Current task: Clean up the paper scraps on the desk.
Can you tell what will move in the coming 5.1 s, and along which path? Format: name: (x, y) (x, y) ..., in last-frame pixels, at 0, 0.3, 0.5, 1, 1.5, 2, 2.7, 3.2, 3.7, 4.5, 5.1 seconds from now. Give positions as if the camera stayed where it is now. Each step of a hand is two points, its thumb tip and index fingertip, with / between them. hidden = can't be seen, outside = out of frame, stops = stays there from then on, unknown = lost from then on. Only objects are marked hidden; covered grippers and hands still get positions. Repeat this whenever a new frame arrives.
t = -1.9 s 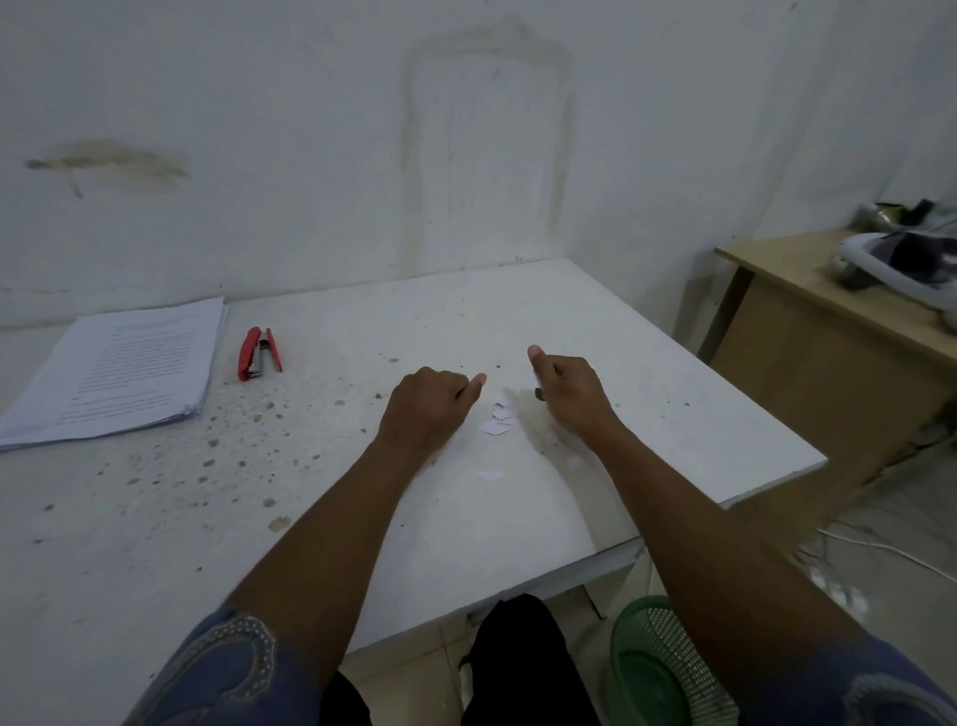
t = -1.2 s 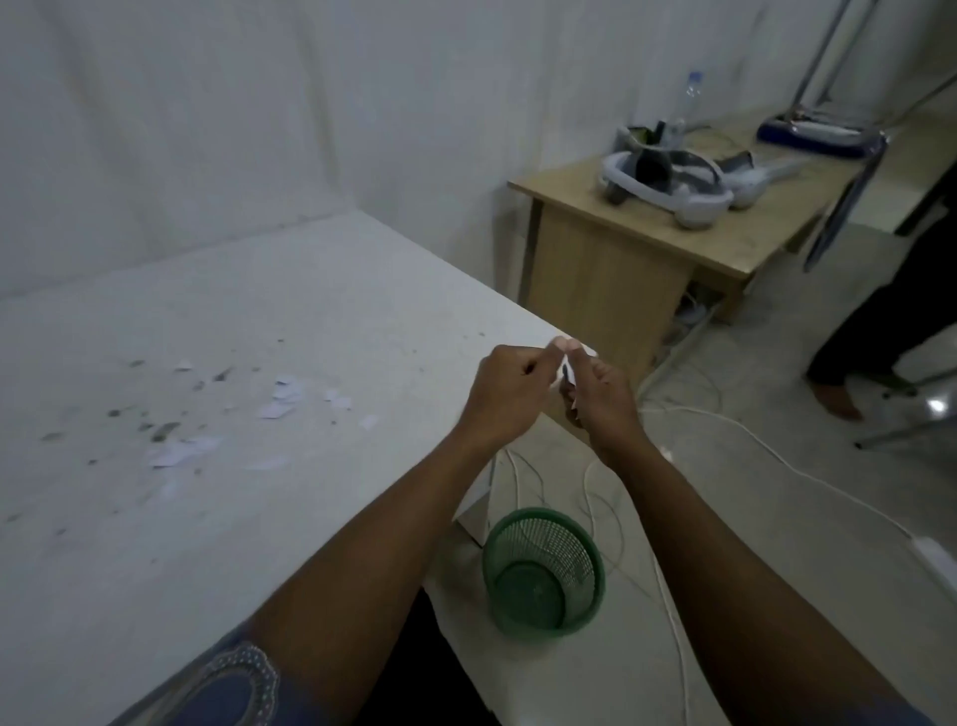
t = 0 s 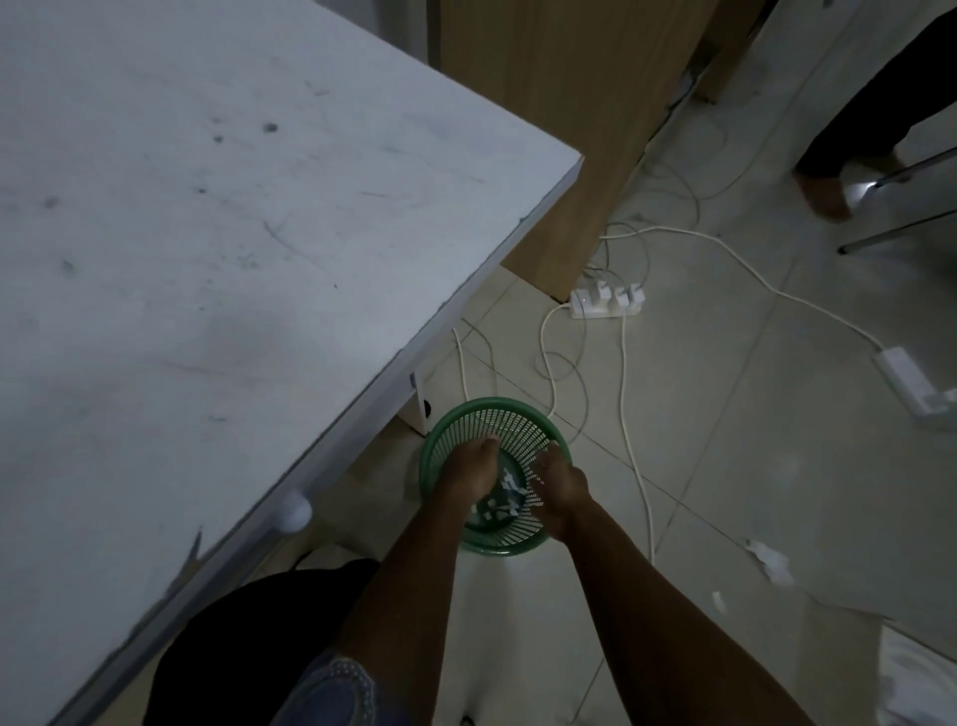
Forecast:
bunch of white paper scraps: (511, 485) (492, 498) stops
left hand: (490, 433)/(500, 464) (513, 432)/(522, 453) (523, 421)/(526, 423) (662, 305)/(590, 305) outside outside outside outside outside outside outside
right hand: (553, 451)/(522, 458) (536, 443)/(522, 448) (543, 412)/(526, 423) (691, 255)/(639, 341) outside outside outside outside outside outside outside

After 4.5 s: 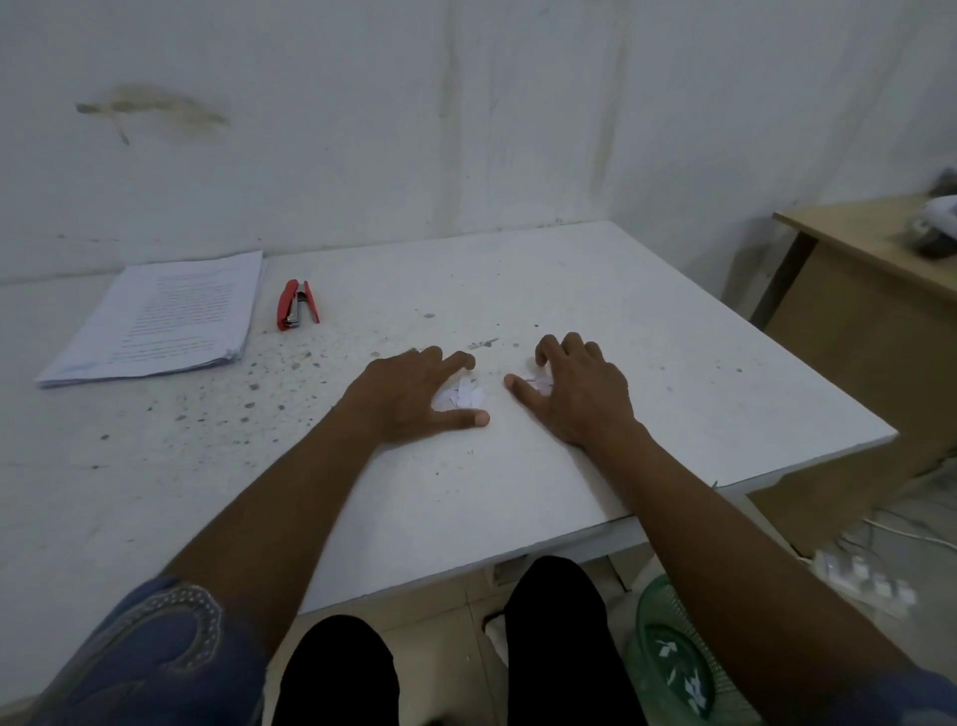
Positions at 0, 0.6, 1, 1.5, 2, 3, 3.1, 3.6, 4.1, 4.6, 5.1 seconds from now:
bunch of white paper scraps: (501, 386) (506, 375) (536, 365) (535, 354) (533, 355) (883, 557) (848, 595) (739, 664) (693, 684) stops
left hand: (486, 412)/(469, 366) (482, 373)/(457, 383) (478, 335)/(477, 351) (455, 328)/(447, 365) (455, 322)/(444, 357) (937, 551)/(904, 598) (899, 581)/(868, 624) (752, 602)/(746, 625) (752, 599)/(745, 602) (822, 575)/(813, 584) (804, 446)/(796, 443)
right hand: (513, 377)/(545, 364) (518, 361)/(540, 373) (522, 328)/(553, 371) (524, 328)/(527, 335) (534, 310)/(533, 342) (930, 500)/(916, 543) (892, 549)/(868, 581) (771, 643)/(762, 641) (783, 629)/(753, 630) (826, 573)/(804, 581) (815, 415)/(801, 461)

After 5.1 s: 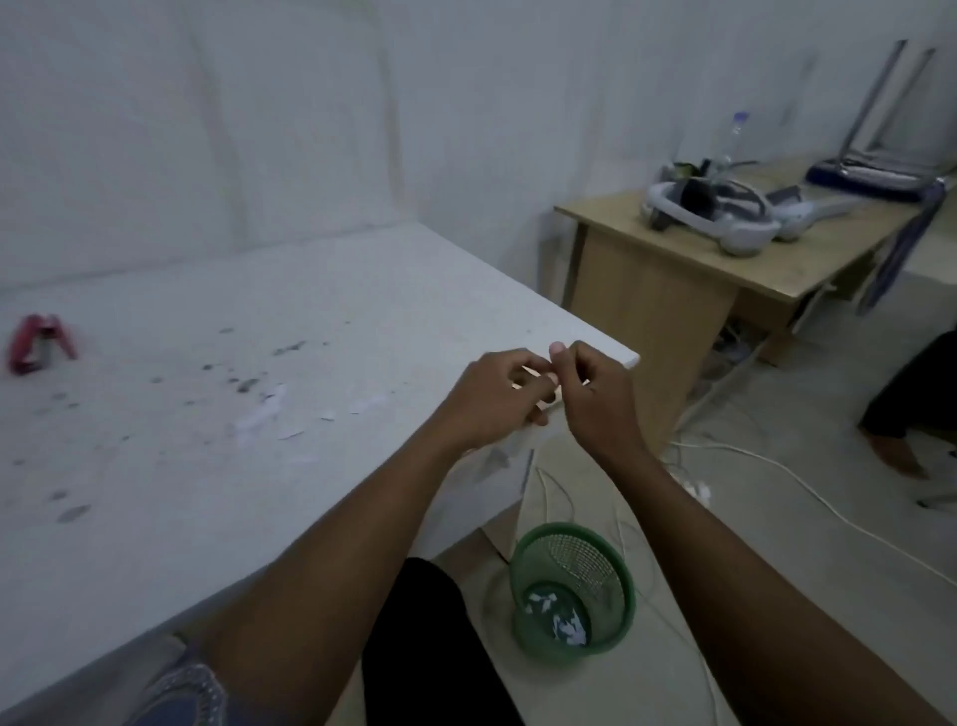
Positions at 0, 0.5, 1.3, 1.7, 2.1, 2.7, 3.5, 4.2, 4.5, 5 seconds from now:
bunch of white paper scraps: (262, 412) (262, 412) (315, 410) (317, 404) (370, 415) (337, 378) (288, 401) (247, 388) stops
left hand: (554, 372)/(553, 373) (299, 364)/(307, 362) (221, 347)/(258, 355) (133, 334)/(209, 336) (142, 324)/(234, 322) (214, 315)/(283, 331) (207, 335)/(224, 363) (181, 327)/(194, 377) (175, 326)/(191, 377) (184, 324)/(202, 378)
right hand: (560, 346)/(560, 387) (361, 374)/(360, 380) (306, 391)/(304, 387) (215, 418)/(234, 390) (287, 414)/(285, 408) (300, 356)/(289, 350) (307, 348)/(306, 352) (343, 417)/(332, 412) (339, 402)/(322, 407) (272, 408)/(259, 408)

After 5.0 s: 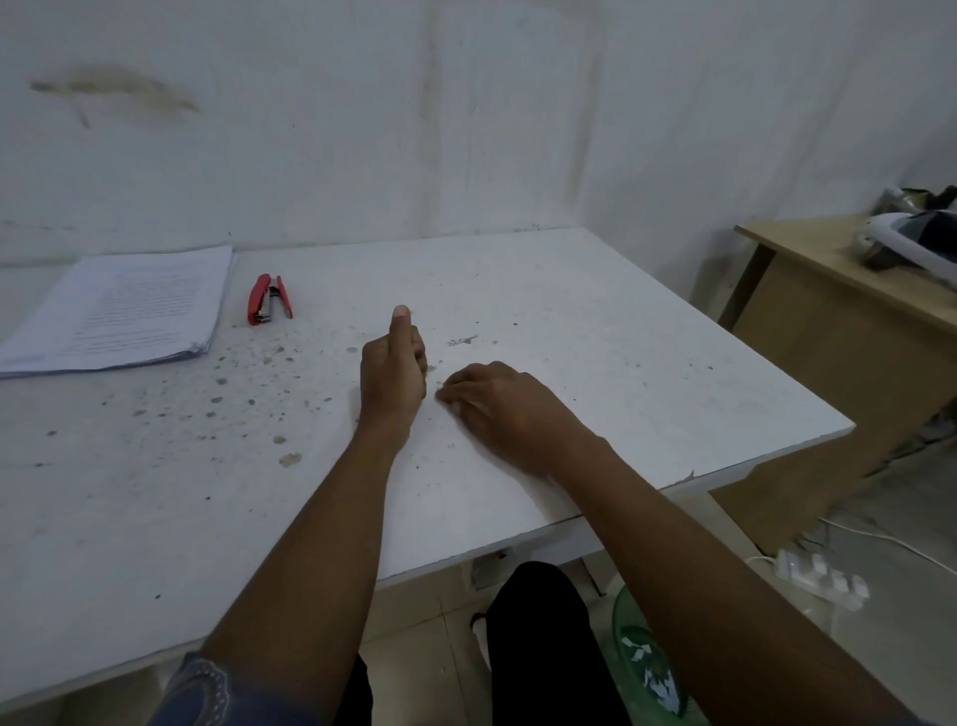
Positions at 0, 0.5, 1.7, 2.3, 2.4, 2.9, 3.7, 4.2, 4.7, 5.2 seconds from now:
bunch of white paper scraps: (404, 367) (437, 375) (487, 378) (490, 390) (488, 391) (499, 387) (492, 380) (480, 384) (469, 375) (481, 377)
left hand: (401, 308)/(410, 362) (457, 321)/(440, 381) (515, 338)/(496, 382) (537, 401)/(522, 401) (537, 408)/(525, 401) (540, 406)/(532, 399) (490, 329)/(511, 356) (465, 337)/(477, 365) (485, 324)/(471, 369) (517, 338)/(502, 385)
right hand: (455, 400)/(440, 396) (515, 421)/(505, 406) (571, 379)/(567, 365) (609, 365)/(616, 363) (616, 359)/(628, 375) (556, 386)/(557, 380) (532, 355)/(528, 362) (540, 369)/(536, 371) (524, 404)/(529, 406) (532, 391)/(535, 396)

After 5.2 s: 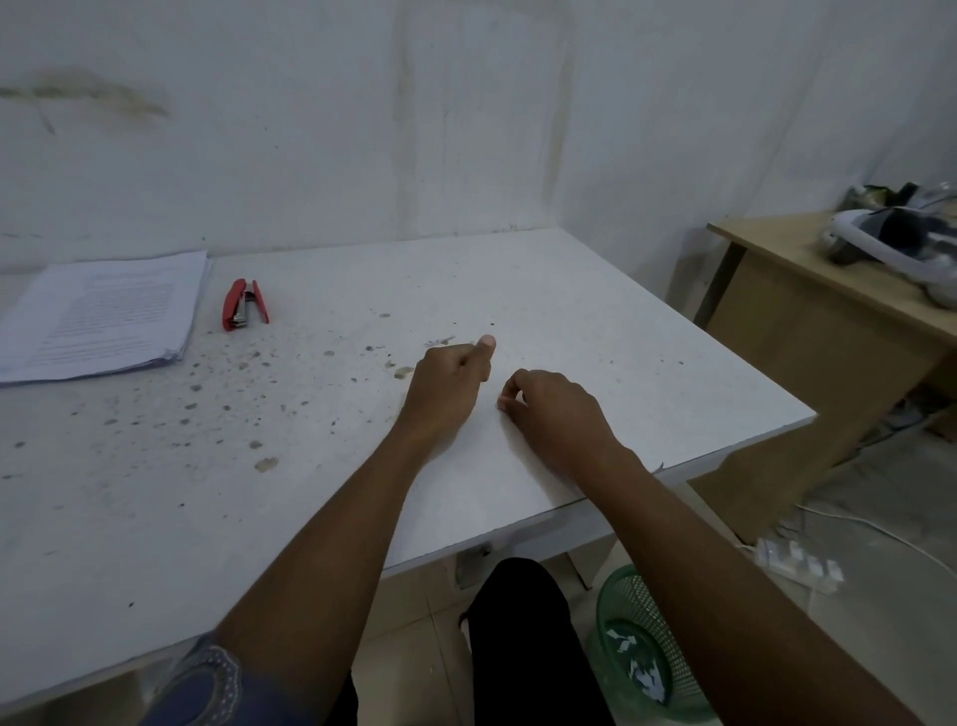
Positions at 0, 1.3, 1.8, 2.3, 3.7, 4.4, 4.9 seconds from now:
bunch of white paper scraps: (456, 377) (472, 386) (469, 379) (476, 380) (516, 373) (506, 383) (764, 476)
left hand: (490, 338)/(476, 384) (508, 392)/(505, 398) (511, 400)/(531, 392) (517, 401)/(548, 397) (536, 333)/(524, 370) (526, 342)/(517, 382) (783, 443)/(767, 488)
right hand: (507, 390)/(511, 395) (566, 375)/(542, 394) (535, 419)/(536, 409) (539, 404)/(544, 413) (568, 382)/(569, 393) (557, 374)/(563, 386) (807, 424)/(810, 454)

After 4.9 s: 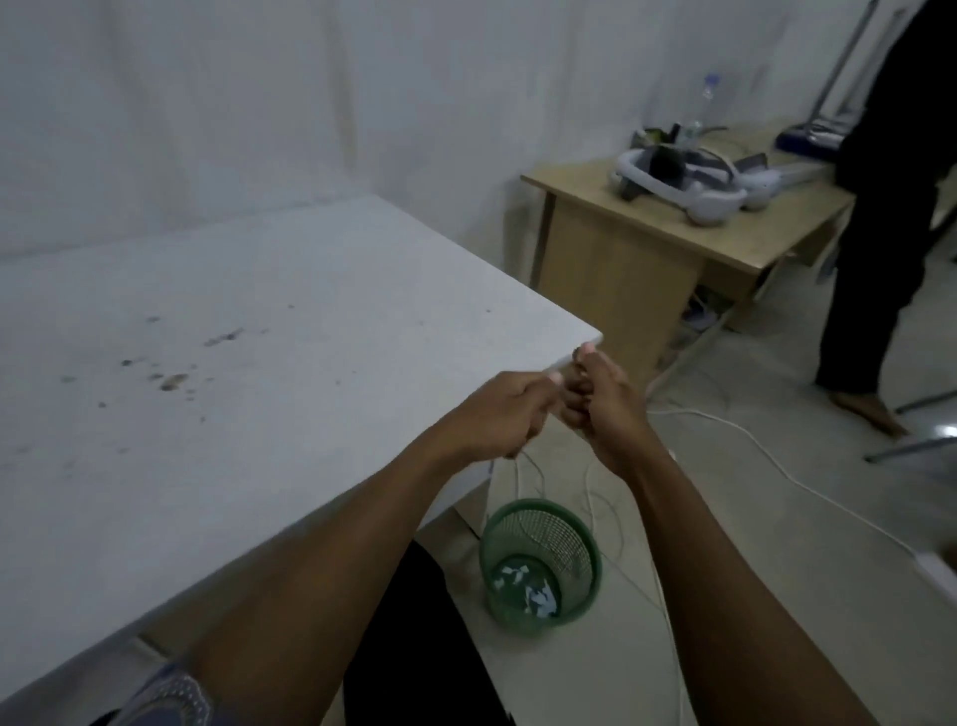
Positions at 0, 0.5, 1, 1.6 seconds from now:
bunch of white paper scraps: (541, 404) (555, 542) (554, 556) (549, 560)
left hand: (557, 371)/(549, 414) (552, 521)/(550, 541) (547, 503)/(545, 516) (554, 503)/(556, 523)
right hand: (584, 349)/(586, 375) (580, 529)/(562, 551) (582, 541)/(562, 544) (574, 527)/(563, 528)

